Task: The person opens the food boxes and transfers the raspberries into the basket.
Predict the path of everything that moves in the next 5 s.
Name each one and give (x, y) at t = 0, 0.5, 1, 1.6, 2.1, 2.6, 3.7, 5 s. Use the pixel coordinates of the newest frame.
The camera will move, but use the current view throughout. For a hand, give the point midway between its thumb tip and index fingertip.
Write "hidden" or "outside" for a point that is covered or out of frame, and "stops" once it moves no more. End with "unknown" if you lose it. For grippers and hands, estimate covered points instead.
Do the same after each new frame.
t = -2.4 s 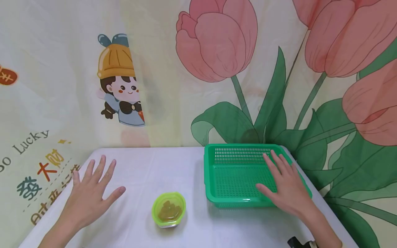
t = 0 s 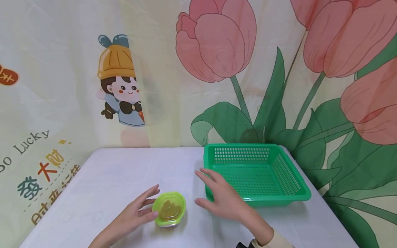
left hand: (149, 196) (152, 200) (153, 203) (152, 203) (153, 203) (153, 203) (154, 205) (155, 207)
right hand: (187, 184) (180, 186) (174, 192) (169, 204) (170, 212) (169, 215) (168, 216) (170, 213)

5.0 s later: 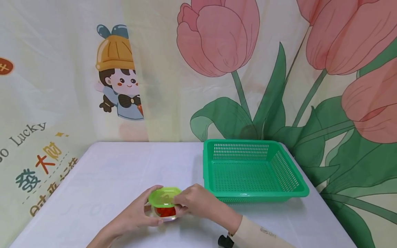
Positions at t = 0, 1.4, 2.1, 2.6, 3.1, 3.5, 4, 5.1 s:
green plastic lid: (165, 197) (172, 162) (166, 164) (168, 171) (171, 173) stops
right hand: (169, 207) (173, 158) (168, 160) (169, 167) (172, 169) (174, 171) (173, 171) (163, 178)

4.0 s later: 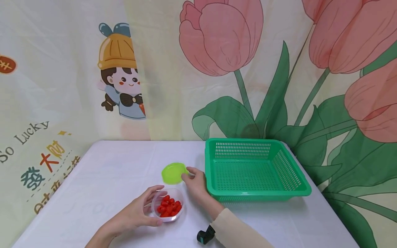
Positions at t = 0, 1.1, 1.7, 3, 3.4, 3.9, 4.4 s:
right hand: (175, 170) (165, 177) (164, 187) (161, 203) (159, 206) (159, 207) (162, 201)

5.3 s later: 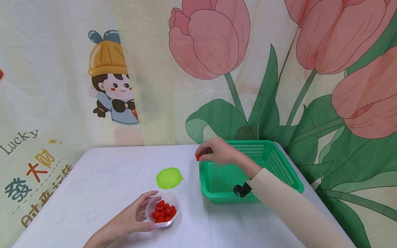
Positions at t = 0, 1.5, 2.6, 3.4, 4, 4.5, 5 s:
red raspberry: (198, 158) (212, 161) (212, 169) stops
right hand: (188, 158) (202, 160) (202, 166) (198, 161) (181, 179) (169, 191) (160, 201)

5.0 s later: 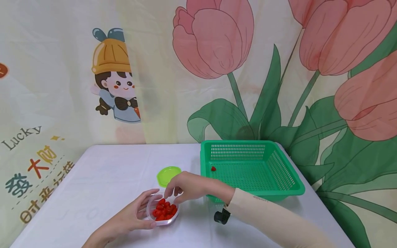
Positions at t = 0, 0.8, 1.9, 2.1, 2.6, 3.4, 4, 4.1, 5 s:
red raspberry: hidden hidden (168, 209) (170, 205) (188, 175) (216, 152) (218, 160) (219, 161) (220, 169)
right hand: (161, 199) (158, 207) (159, 207) (161, 203) (179, 175) (206, 152) (209, 159) (209, 160) (210, 166)

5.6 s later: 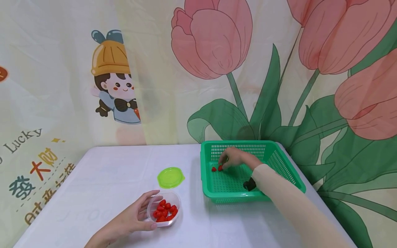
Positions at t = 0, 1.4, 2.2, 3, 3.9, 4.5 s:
right hand: (211, 164) (168, 191) (156, 204) (152, 210) (151, 213) (153, 210)

